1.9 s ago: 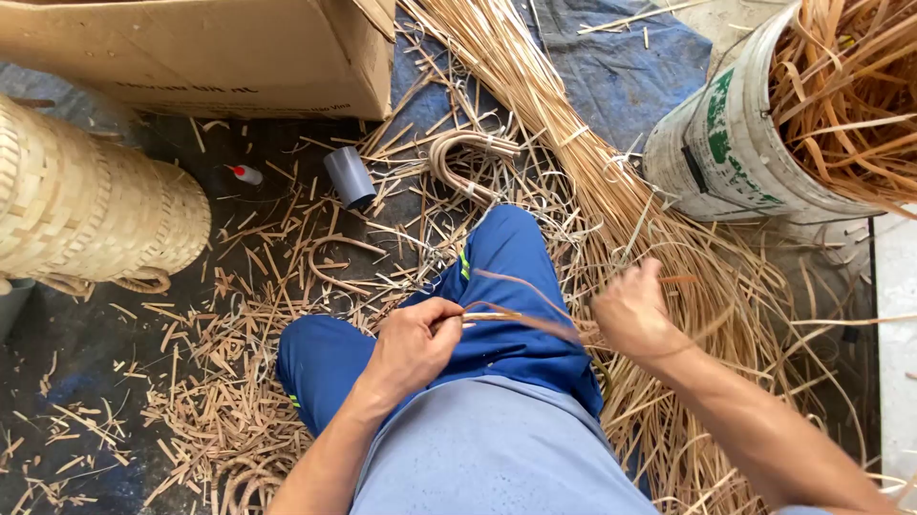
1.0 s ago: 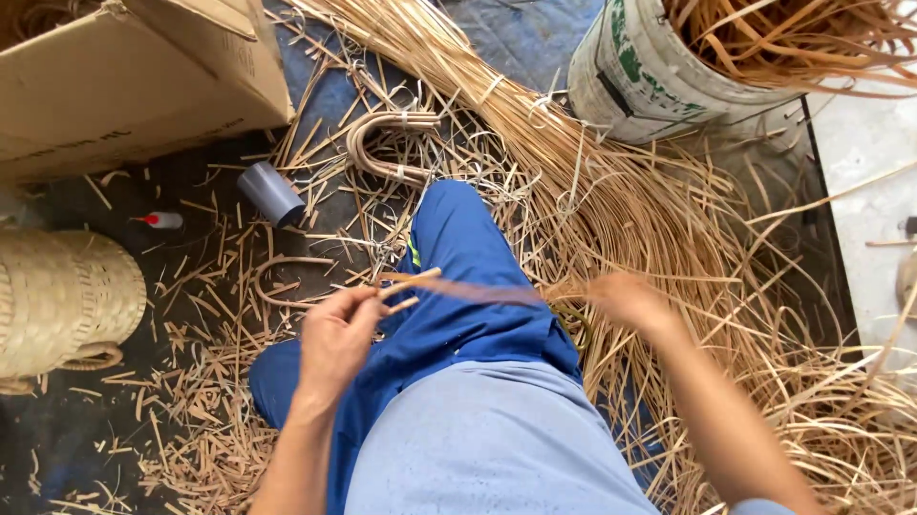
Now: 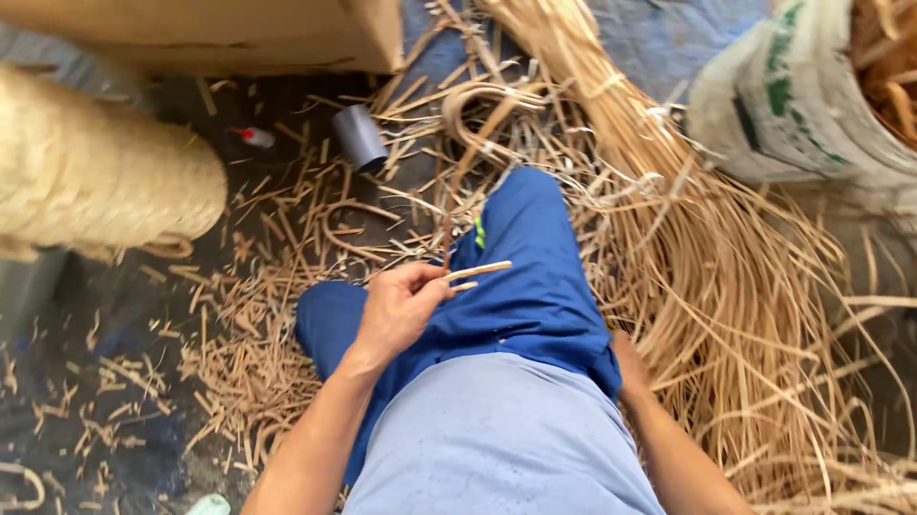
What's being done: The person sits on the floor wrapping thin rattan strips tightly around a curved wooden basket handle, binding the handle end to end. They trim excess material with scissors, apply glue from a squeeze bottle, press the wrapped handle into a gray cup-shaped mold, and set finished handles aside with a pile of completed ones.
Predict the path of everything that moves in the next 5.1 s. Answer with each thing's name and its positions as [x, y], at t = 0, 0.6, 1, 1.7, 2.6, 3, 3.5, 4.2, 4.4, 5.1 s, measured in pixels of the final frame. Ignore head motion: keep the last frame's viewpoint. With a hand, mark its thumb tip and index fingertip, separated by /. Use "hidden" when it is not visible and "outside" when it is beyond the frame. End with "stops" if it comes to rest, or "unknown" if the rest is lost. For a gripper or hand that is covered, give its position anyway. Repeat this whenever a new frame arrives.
curved wooden basket handle: [456, 278] [463, 284] [469, 284] [481, 297] [445, 277] stops
thin rattan strip: [450, 200] [501, 170] [468, 219] hidden hidden hidden hidden hidden hidden hidden
scissors with yellow-green handles: [582, 320] [536, 292] [526, 295] hidden [612, 299] stops
left hand: [443, 285]/[449, 278] [457, 289]/[462, 281] [454, 291]/[460, 277] [481, 301]/[489, 289] [475, 318]/[480, 311] [481, 318]/[482, 312] [480, 314]/[483, 308] [473, 307]/[479, 301] stops
right hand: [602, 349]/[618, 344] [539, 327]/[554, 278] [523, 320]/[551, 304] [571, 286]/[570, 246] [507, 309]/[496, 312] [499, 307]/[499, 314] [498, 300]/[501, 308] [489, 303]/[495, 297] [482, 319]/[487, 288] [496, 312]/[493, 300]

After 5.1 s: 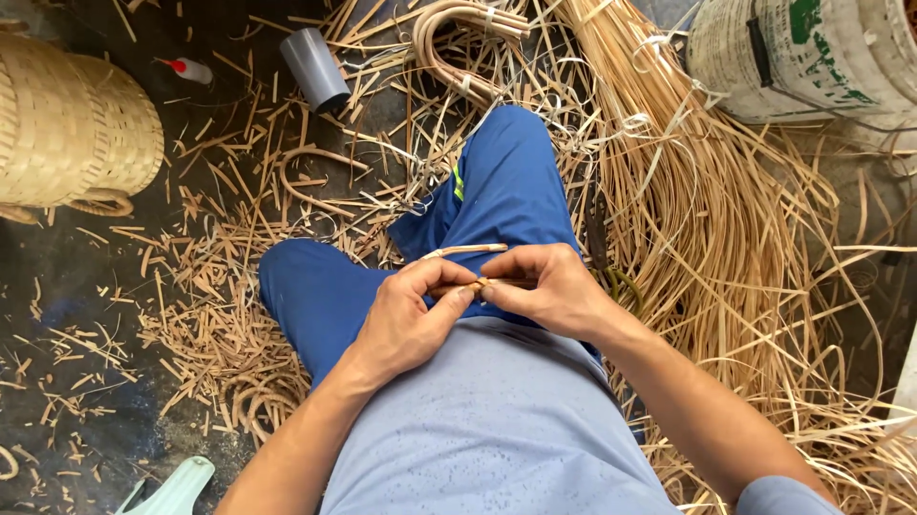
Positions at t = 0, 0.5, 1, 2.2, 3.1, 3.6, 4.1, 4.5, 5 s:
curved wooden basket handle: [434, 257] [432, 259] [440, 258] [352, 264] [376, 272] [478, 319] [425, 406] [413, 396] [416, 407]
left hand: [469, 290]/[474, 279] [471, 294]/[476, 282] [475, 290]/[475, 279] [454, 298]/[456, 273] [463, 298]/[455, 273] [448, 332]/[426, 286] [420, 365]/[420, 350] [394, 338]/[396, 321] [402, 339]/[388, 326]
right hand: [488, 292]/[483, 276] [493, 292]/[484, 283] [496, 282]/[487, 278] [473, 287]/[471, 288] [478, 274]/[471, 285] [487, 284]/[483, 304] [448, 326]/[460, 339] [432, 327]/[421, 309] [427, 330]/[412, 309]

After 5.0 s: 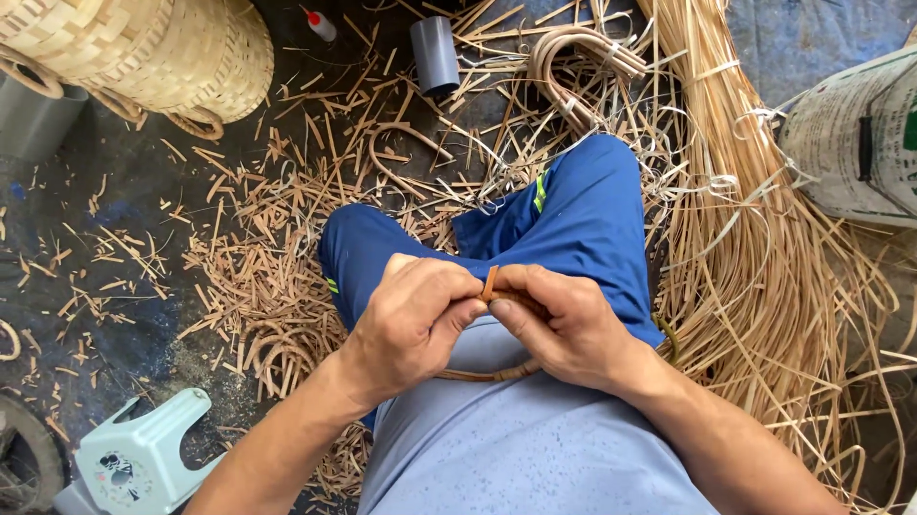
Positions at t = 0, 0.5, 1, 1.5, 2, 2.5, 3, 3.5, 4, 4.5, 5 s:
curved wooden basket handle: [476, 375] [490, 370] [503, 361] [501, 360] [500, 368] [503, 374] [502, 377] [492, 379] [517, 387] [530, 370] [515, 393]
left hand: [481, 305]/[476, 289] [487, 306]/[499, 283] [493, 352]/[495, 330] [498, 349]/[501, 331] [505, 340]/[496, 316] [503, 337]/[498, 326] [499, 338]/[509, 323] [490, 315]/[497, 297] [504, 344]/[508, 330] [501, 381]/[499, 352] [510, 404]/[508, 371]
right hand: [499, 307]/[490, 282] [509, 304]/[497, 297] [518, 362]/[509, 340] [516, 353]/[523, 338] [530, 323]/[520, 323] [526, 321]/[524, 322] [527, 323]/[532, 329] [522, 289]/[520, 298] [520, 351]/[560, 350] [564, 385]/[580, 380] [537, 425]/[497, 379]

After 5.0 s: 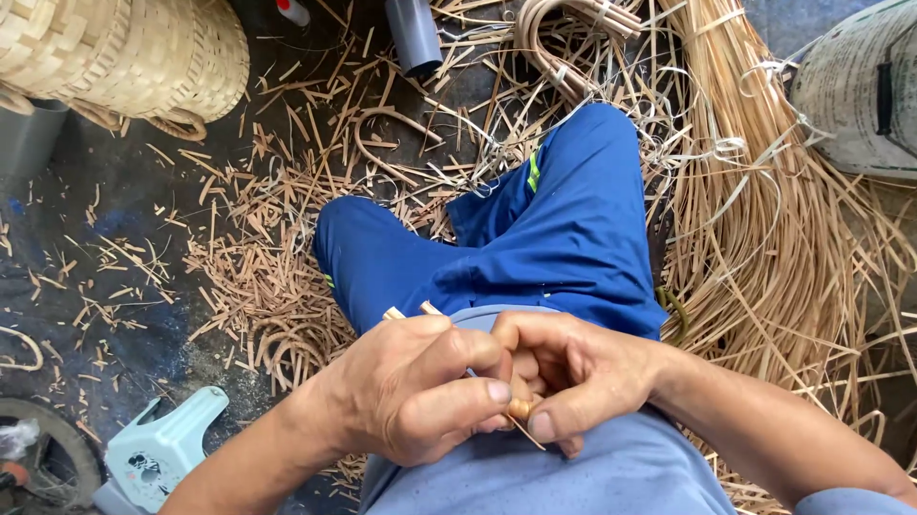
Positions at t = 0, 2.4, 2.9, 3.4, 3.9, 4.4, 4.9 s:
curved wooden basket handle: [513, 401] [490, 199] [483, 177] [479, 175] [386, 134] [525, 241] [549, 253]
scissors with yellow-green handles: [668, 295] [668, 295] [685, 360] [676, 314] [647, 282] [599, 258] [581, 237]
left hand: [508, 412]/[497, 384] [432, 242]/[433, 218] [425, 240]/[440, 207] [416, 235]/[445, 224] [427, 232]/[458, 230] [453, 269]/[451, 224] [454, 278]/[412, 163]
right hand: [539, 431]/[497, 384] [653, 297]/[661, 299] [687, 341]/[700, 340] [687, 274]/[699, 248] [643, 285]/[655, 264] [616, 292]/[610, 228] [616, 243]/[642, 184]

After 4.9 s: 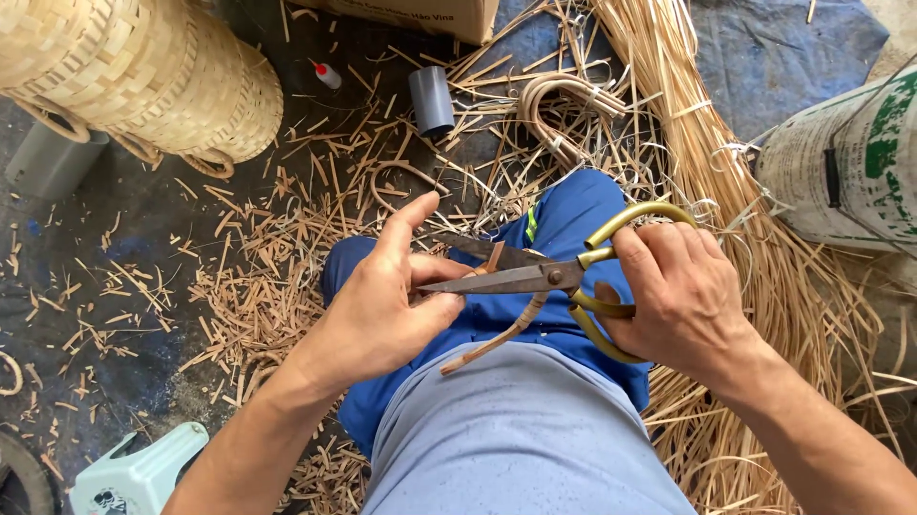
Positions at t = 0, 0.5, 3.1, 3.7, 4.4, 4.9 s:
curved wooden basket handle: [536, 286] [535, 276] hidden [377, 76] [343, 128] [288, 126]
glue squeeze bottle with red nozzle: [327, 74] [327, 74] [283, 73] [227, 81] outside [396, 29]
right hand: [593, 287]/[617, 236] [606, 280]/[623, 268] [362, 99]/[366, 82] [465, 184]/[456, 154] [691, 109]/[741, 30] [569, 205]/[615, 124]

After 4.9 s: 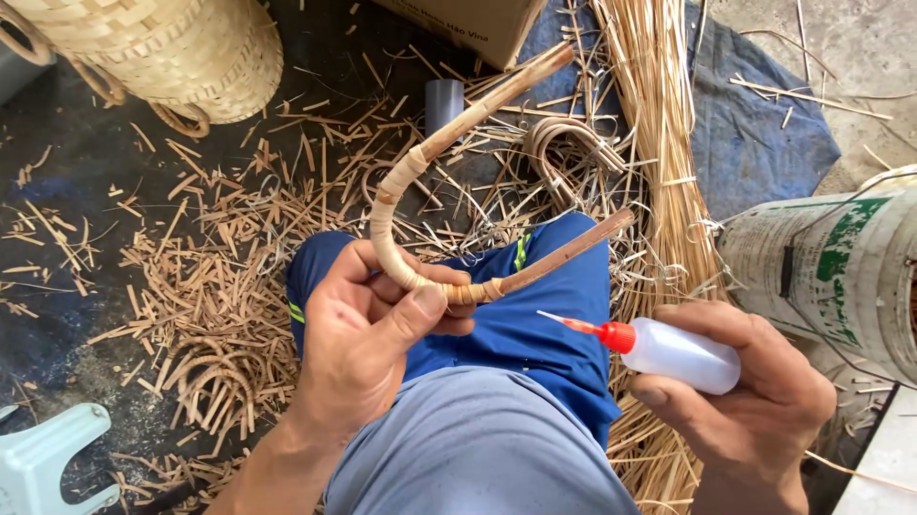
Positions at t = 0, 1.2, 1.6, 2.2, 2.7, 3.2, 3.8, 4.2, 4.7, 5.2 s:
curved wooden basket handle: [383, 229] [386, 235] [386, 237] [384, 239] [387, 237] [383, 251] [396, 272] [397, 272] [388, 260] [426, 268]
glue squeeze bottle with red nozzle: [673, 353] [651, 341] [646, 339] [640, 338] [637, 335] [641, 339] [625, 334] [622, 333] [627, 330] [661, 299]
left hand: [427, 290]/[419, 266] [436, 295]/[420, 267] [435, 298]/[420, 268] [434, 297]/[415, 267] [433, 296]/[417, 254] [444, 301]/[418, 275] [457, 322]/[421, 284] [456, 322]/[423, 281] [448, 311]/[418, 274] [457, 324]/[451, 288]
right hand: [633, 371]/[677, 309] [610, 363]/[657, 294] [602, 365]/[650, 292] [596, 366]/[642, 293] [594, 361]/[639, 290] [601, 357]/[654, 291] [578, 351]/[638, 290] [572, 350]/[634, 290] [580, 355]/[638, 294] [627, 318]/[684, 249]

